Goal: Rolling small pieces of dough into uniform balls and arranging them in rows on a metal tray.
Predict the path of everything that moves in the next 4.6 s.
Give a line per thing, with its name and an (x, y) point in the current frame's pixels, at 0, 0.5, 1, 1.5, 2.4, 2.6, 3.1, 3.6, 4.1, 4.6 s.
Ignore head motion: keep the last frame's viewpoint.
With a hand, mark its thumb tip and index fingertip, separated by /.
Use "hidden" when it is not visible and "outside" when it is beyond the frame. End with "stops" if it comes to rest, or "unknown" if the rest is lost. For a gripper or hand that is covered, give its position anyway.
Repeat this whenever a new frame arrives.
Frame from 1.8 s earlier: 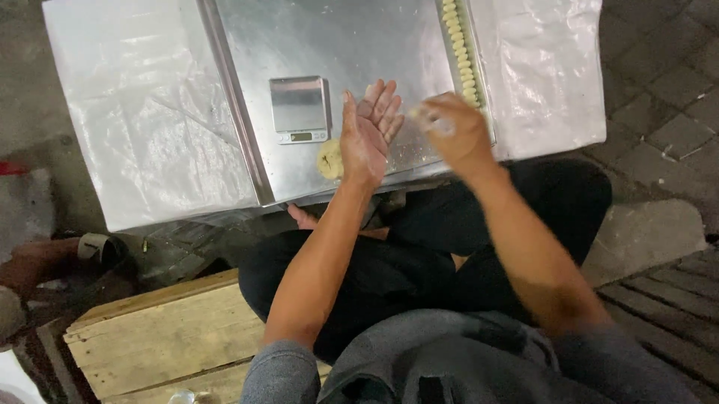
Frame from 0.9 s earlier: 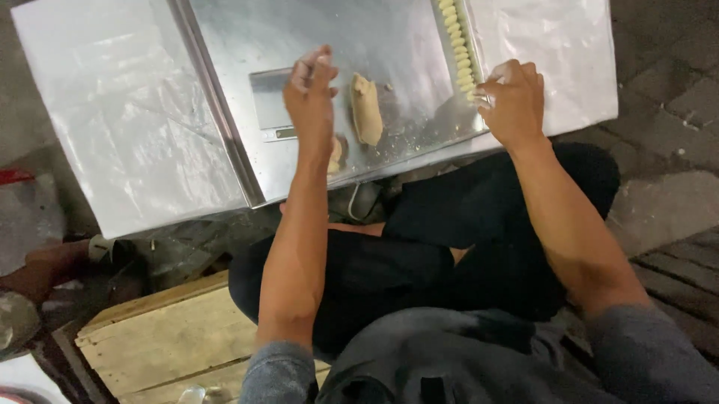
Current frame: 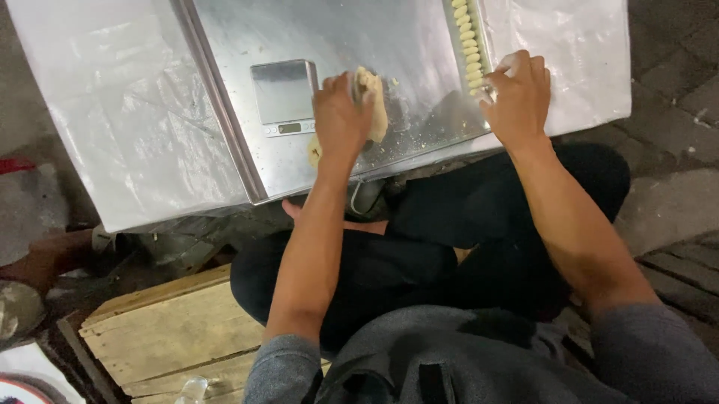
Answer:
elongated dough log: (373, 107) (373, 91) (380, 98) (377, 94) hidden hidden (328, 105) stops
small dough piece: hidden hidden (391, 90) (387, 87) (379, 83) (383, 85) (279, 87) (375, 83) (380, 77) (371, 78)
left hand: (370, 95)/(351, 75) (380, 117)/(361, 76) (390, 114)/(381, 81) (382, 108)/(378, 84) (365, 99)/(348, 74) (382, 86)/(372, 64) (282, 88)/(282, 83) (371, 88)/(369, 80) (377, 86)/(377, 83) (375, 83)/(374, 78)
right hand: (485, 93)/(485, 83) (396, 83)/(391, 62) (391, 96)/(393, 83) (387, 95)/(388, 82) (383, 89)/(383, 76) (387, 90)/(388, 76) (385, 80)/(386, 76) (379, 91)/(381, 76) (381, 84)/(385, 73) (376, 82)/(372, 72)

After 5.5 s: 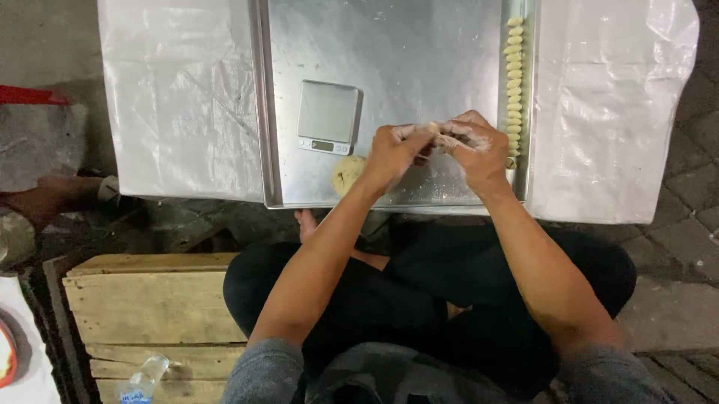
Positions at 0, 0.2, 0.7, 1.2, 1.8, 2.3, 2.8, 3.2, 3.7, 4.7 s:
left hand: (430, 128)/(433, 137) (433, 135)/(436, 138) (449, 153)/(453, 151) (431, 138)/(438, 139) (420, 164)/(415, 125) (430, 136)/(448, 136) (439, 128)/(453, 125) (406, 133)/(428, 136) (444, 169)/(446, 162) (426, 118)/(455, 118)
right hand: (434, 138)/(441, 126) (434, 140)/(438, 131) (453, 168)/(465, 103) (448, 194)/(470, 118) (400, 169)/(446, 116) (424, 180)/(450, 114) (428, 159)/(473, 106) (413, 196)/(428, 128) (443, 187)/(466, 120) (424, 206)/(446, 122)

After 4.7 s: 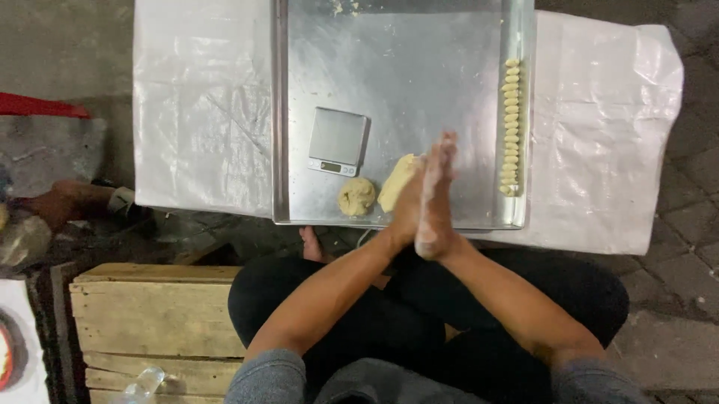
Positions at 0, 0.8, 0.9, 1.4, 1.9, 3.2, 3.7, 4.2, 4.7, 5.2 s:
elongated dough log: (397, 182) (397, 182) (397, 182) (397, 182) (397, 182) (397, 182) (397, 182) (420, 173) (430, 167) (428, 166)
small dough piece: hidden hidden hidden hidden hidden (504, 55) (510, 56) (519, 58) stops
left hand: (430, 141)/(456, 142) (441, 172)/(447, 151) (445, 157)/(452, 132) (443, 171)/(439, 154) (401, 151)/(419, 179) (386, 129)/(408, 123) (401, 131)/(404, 120) (419, 186)/(407, 162) (424, 185)/(410, 155) (412, 182)/(427, 151)
right hand: (427, 221)/(449, 145) (467, 165)/(482, 122) (464, 201)/(477, 135) (477, 185)/(486, 127) (432, 161)/(464, 123) (519, 58)/(512, 50) (526, 58)/(517, 49) (449, 181)/(452, 162) (426, 174)/(433, 159) (420, 173)/(429, 162)

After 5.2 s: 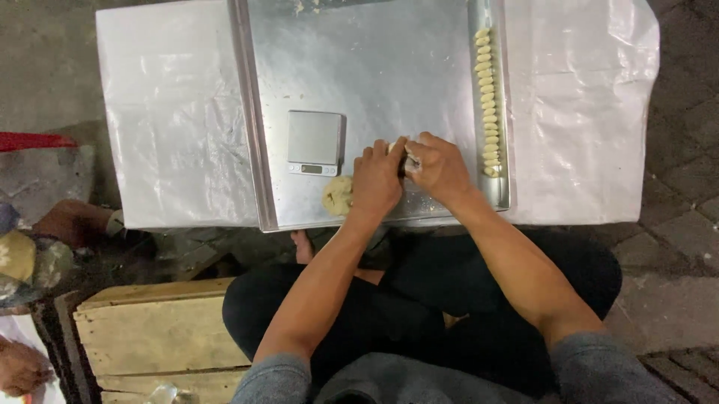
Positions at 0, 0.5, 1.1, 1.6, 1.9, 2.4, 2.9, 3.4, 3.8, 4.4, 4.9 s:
elongated dough log: (395, 155) (374, 146) (367, 165) stops
small dough piece: (410, 155) (413, 138) (340, 127) (334, 132) (332, 132) (403, 141) stops
left hand: (394, 171)/(405, 138) (389, 149)/(376, 119) (350, 130)/(351, 125) (328, 135)/(319, 120) (337, 135)/(330, 129) (401, 150)/(402, 139) (403, 148)/(401, 135) (396, 141)/(396, 139) (392, 140)/(396, 144) (400, 146)/(398, 136) (397, 137)/(403, 140)
right hand: (399, 161)/(407, 149) (418, 143)/(418, 131) (418, 142)/(418, 130) (410, 145)/(412, 134) (404, 149)/(408, 137) (408, 143)/(409, 137) (414, 141)/(413, 139) (408, 143)/(409, 136) (400, 150)/(402, 135) stops

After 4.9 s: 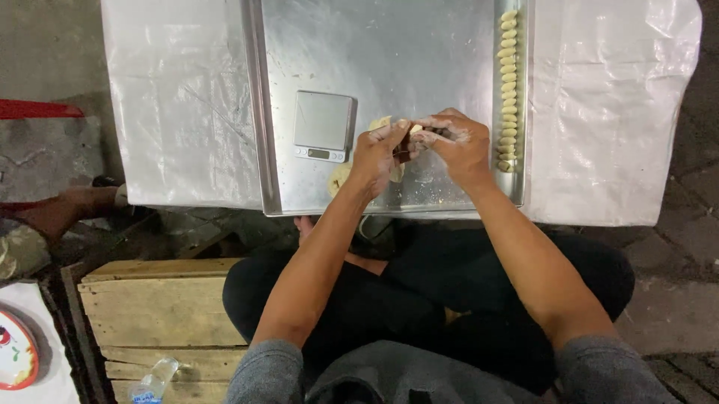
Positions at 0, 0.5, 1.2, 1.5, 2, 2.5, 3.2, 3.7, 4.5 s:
small dough piece: (416, 130) hidden hidden hidden hidden hidden hidden hidden (381, 147)
left hand: (409, 124)/(415, 127) (430, 153)/(436, 145) (403, 131)/(432, 136) (414, 129)/(446, 140) (385, 126)/(416, 123) (405, 130)/(436, 142) (402, 136)/(413, 101) (437, 151)/(439, 122) (344, 109)/(394, 95)
right hand: (415, 134)/(420, 121) (444, 122)/(440, 94) (427, 192)/(445, 116) (440, 178)/(472, 101) (398, 213)/(417, 130) (406, 198)/(422, 132) (429, 193)/(429, 111) (476, 140)/(471, 90) (379, 158)/(383, 135)

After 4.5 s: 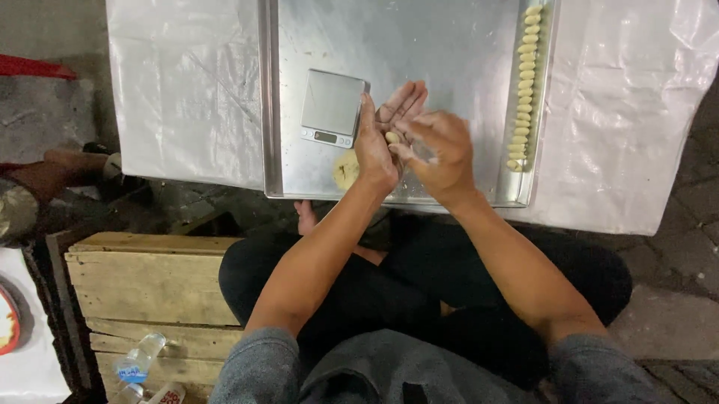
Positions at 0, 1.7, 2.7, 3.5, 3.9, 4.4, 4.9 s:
elongated dough log: hidden (410, 130) (423, 126) (424, 130) (411, 113) (401, 134) (401, 134)
small dough piece: hidden hidden hidden (438, 125) (441, 112) (374, 100) (359, 104)
left hand: (358, 94)/(409, 84) (421, 126)/(393, 117) (426, 145)/(421, 108) (418, 147)/(431, 111) (414, 120)/(408, 89) (378, 105)/(379, 97) (367, 102)/(366, 98)
right hand: (390, 148)/(397, 124) (552, 14)/outside (433, 126)/(439, 115) (438, 127)/(440, 124) (449, 115)/(449, 105) (452, 114)/(452, 103) (448, 132)/(448, 125)

